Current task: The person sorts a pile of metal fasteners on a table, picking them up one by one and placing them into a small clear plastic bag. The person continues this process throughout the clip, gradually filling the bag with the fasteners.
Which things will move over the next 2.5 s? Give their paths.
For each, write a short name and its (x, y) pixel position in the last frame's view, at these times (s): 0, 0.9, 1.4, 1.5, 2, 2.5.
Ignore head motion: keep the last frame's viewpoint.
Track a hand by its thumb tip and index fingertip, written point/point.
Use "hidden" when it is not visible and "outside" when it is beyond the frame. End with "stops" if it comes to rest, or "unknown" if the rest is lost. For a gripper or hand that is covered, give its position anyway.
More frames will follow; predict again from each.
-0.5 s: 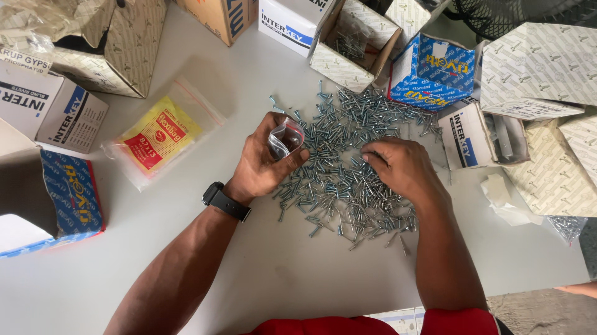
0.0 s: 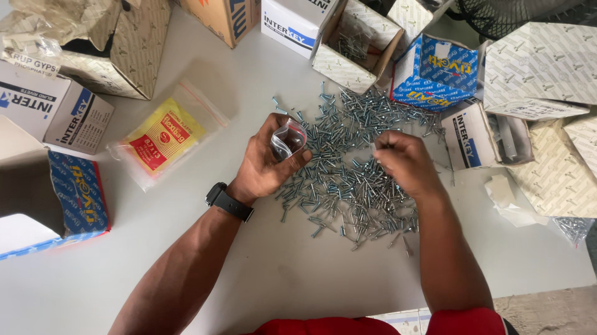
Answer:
small bunch of metal screws: hidden (374, 157) (394, 146) (386, 147) (383, 149) (409, 145)
right hand: (375, 154)/(374, 155) (359, 159)/(358, 163) (373, 148)/(374, 143) (369, 148)/(369, 142) (368, 147)/(370, 144) (427, 127)/(408, 132)

